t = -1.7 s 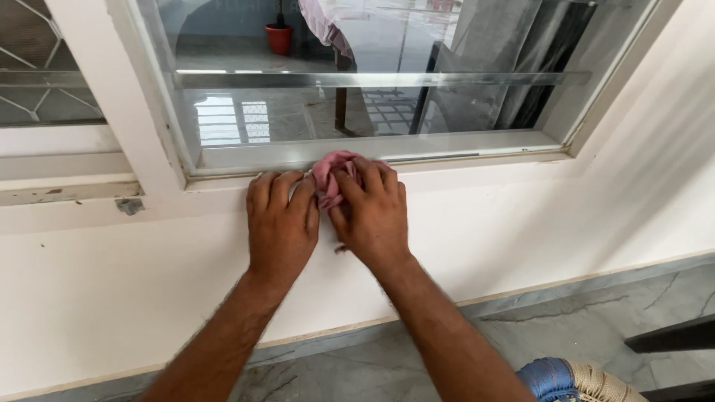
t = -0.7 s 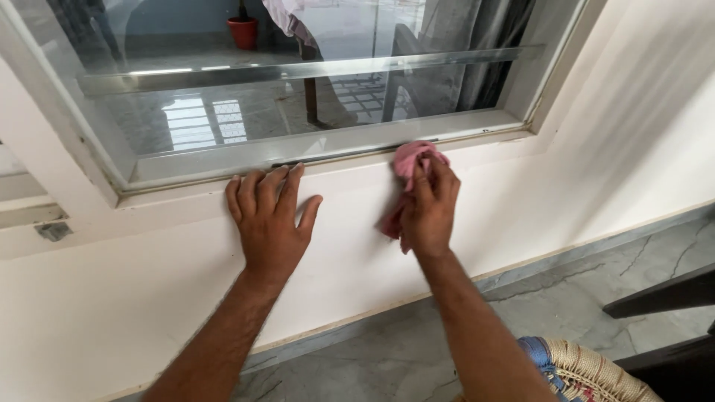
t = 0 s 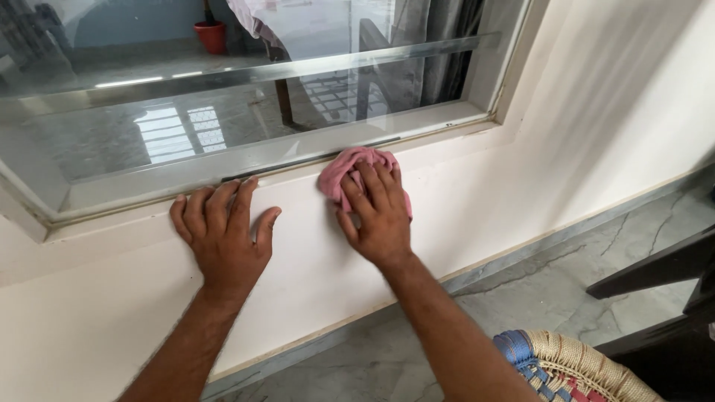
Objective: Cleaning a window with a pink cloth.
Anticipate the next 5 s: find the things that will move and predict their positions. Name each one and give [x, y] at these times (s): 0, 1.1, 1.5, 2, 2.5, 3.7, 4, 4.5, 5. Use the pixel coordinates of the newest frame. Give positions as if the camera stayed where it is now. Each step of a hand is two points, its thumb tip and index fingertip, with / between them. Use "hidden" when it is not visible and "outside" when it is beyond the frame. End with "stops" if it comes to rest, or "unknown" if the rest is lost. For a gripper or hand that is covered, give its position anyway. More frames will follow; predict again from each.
pink cloth: [357, 174] [374, 158] [504, 127] [496, 131] [404, 151] outside outside outside outside
left hand: [279, 208]/[253, 183] [286, 205]/[257, 180] [290, 208]/[262, 179] [287, 209]/[259, 181] [289, 205]/[263, 178] outside outside outside outside
right hand: [337, 209]/[348, 172] [361, 180]/[361, 153] [494, 141]/[507, 121] [471, 146]/[481, 120] [368, 176]/[366, 144] outside outside outside outside

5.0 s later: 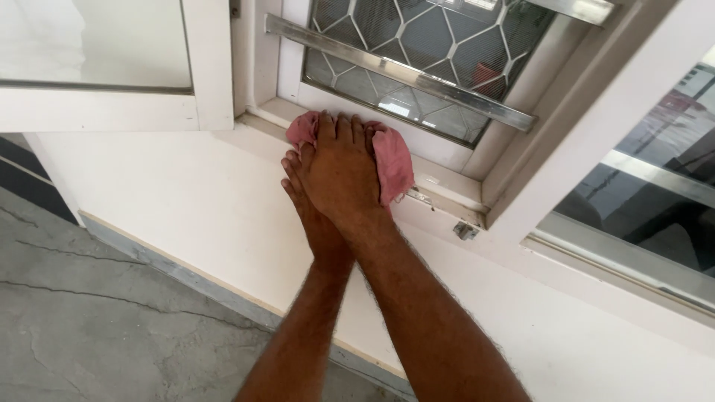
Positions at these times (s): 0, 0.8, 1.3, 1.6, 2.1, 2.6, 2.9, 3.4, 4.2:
pink cloth: [363, 147] [390, 146] [390, 143] [352, 128] [430, 174] [423, 167] [391, 138] [330, 117] [407, 160]
left hand: [364, 182]/[311, 150] [355, 181]/[318, 150] [360, 182]/[318, 151] [360, 183]/[315, 155] [354, 186]/[314, 156] [361, 184]/[320, 155] [362, 184]/[329, 154] [368, 187]/[329, 158] [378, 161]/[370, 136]
right hand: [302, 146]/[326, 114] [361, 150]/[363, 125] [337, 148]/[353, 118] [301, 138]/[298, 109] [386, 196]/[409, 157] [376, 183]/[394, 143] [334, 157]/[341, 123] [278, 137]/[282, 108] [407, 178]/[412, 157]

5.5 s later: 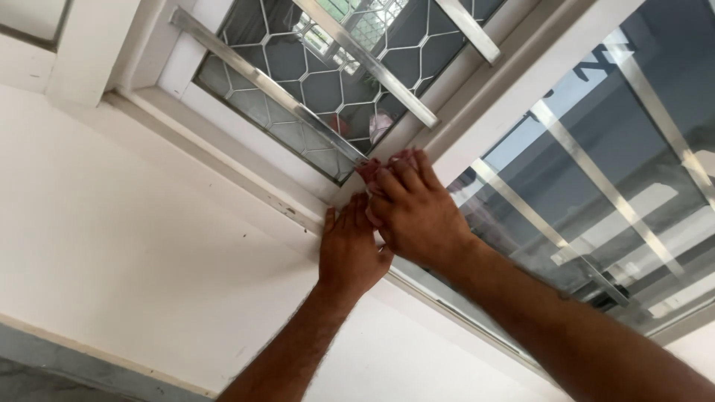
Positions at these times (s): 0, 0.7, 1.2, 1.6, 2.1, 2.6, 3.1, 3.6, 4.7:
pink cloth: [382, 173] [420, 147] [404, 173] [417, 168] [434, 190] [419, 213] [418, 245] [506, 300] [538, 326]
left hand: [393, 240]/[369, 195] [393, 245]/[367, 195] [392, 248]/[368, 197] [391, 245]/[370, 194] [398, 238]/[395, 180] [408, 224]/[407, 168] [407, 247]/[404, 179] [446, 315]/[473, 283] [507, 343]/[531, 310]
right hand: [382, 216]/[375, 187] [404, 178]/[409, 148] [388, 203]/[385, 176] [408, 209]/[407, 185] [427, 216]/[433, 201] [412, 232]/[438, 204] [412, 259]/[427, 245] [496, 310]/[520, 302] [529, 334]/[548, 328]

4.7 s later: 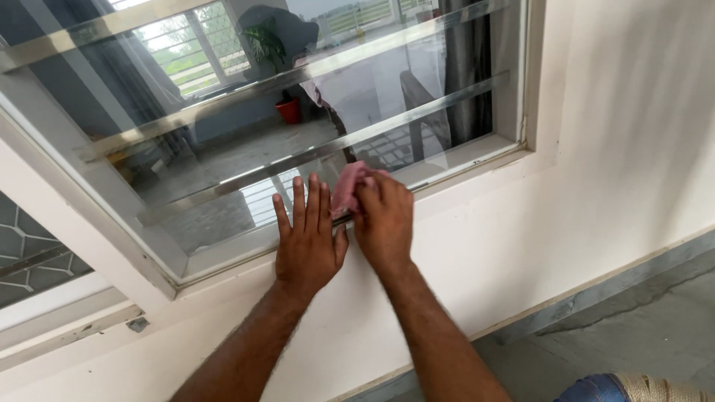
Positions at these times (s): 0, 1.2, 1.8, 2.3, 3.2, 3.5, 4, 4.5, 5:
pink cloth: [352, 188] [422, 171] [451, 170] [395, 171] [400, 162] [381, 163] [337, 183] [185, 153] [36, 146]
left hand: [345, 228]/[324, 185] [339, 234]/[320, 192] [340, 233]/[319, 192] [341, 237]/[319, 195] [338, 236]/[316, 194] [338, 233]/[317, 190] [328, 233]/[308, 188] [198, 218]/[198, 177] outside
right hand: [358, 199]/[358, 180] [407, 191]/[421, 178] [437, 185]/[450, 177] [389, 187]/[395, 181] [391, 178]/[398, 168] [372, 189]/[374, 172] [334, 208]/[336, 181] [194, 187]/[176, 149] [42, 198]/[31, 170]

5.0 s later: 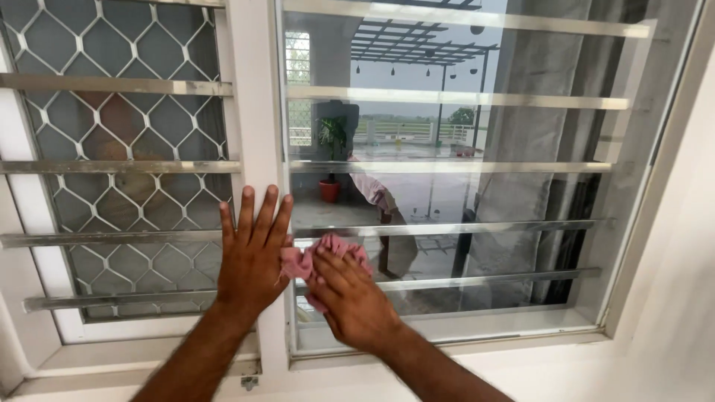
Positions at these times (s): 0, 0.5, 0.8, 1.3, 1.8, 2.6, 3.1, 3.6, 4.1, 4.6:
pink cloth: [324, 257] [326, 240] [331, 212] [325, 217] [332, 198] [334, 189] [351, 143] [314, 174] [364, 123] [336, 171]
left hand: [291, 235]/[288, 196] [290, 231]/[242, 190] [290, 232]/[244, 190] [295, 237]/[243, 191] [292, 235]/[244, 194] [293, 240]/[244, 198] [293, 241]/[245, 199] [294, 240]/[247, 199] stops
right hand: [315, 297]/[314, 273] [316, 270]/[311, 249] [320, 239]/[318, 216] [312, 256]/[304, 233] [326, 219]/[327, 186] [331, 214]/[325, 182] [337, 169]/[335, 139] [313, 194]/[303, 167] [366, 142]/[366, 118] [335, 190]/[330, 168]

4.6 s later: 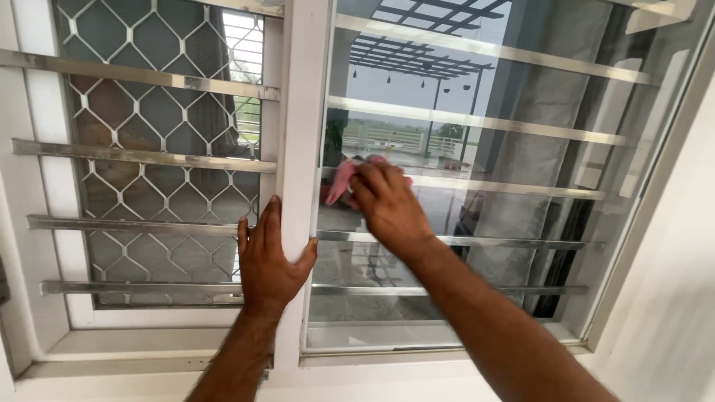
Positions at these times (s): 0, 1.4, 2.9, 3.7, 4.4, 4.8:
pink cloth: [357, 179] [437, 163] [356, 132] [387, 209] [452, 170] [467, 181]
left hand: [314, 243]/[275, 200] [307, 241]/[267, 197] [316, 238]/[278, 193] [313, 239]/[274, 196] [300, 238]/[259, 193] [293, 237]/[254, 192]
right hand: [355, 197]/[353, 176] [435, 177]/[438, 151] [349, 158]/[349, 130] [383, 230]/[370, 209] [451, 189]/[442, 175] [464, 196]/[463, 173]

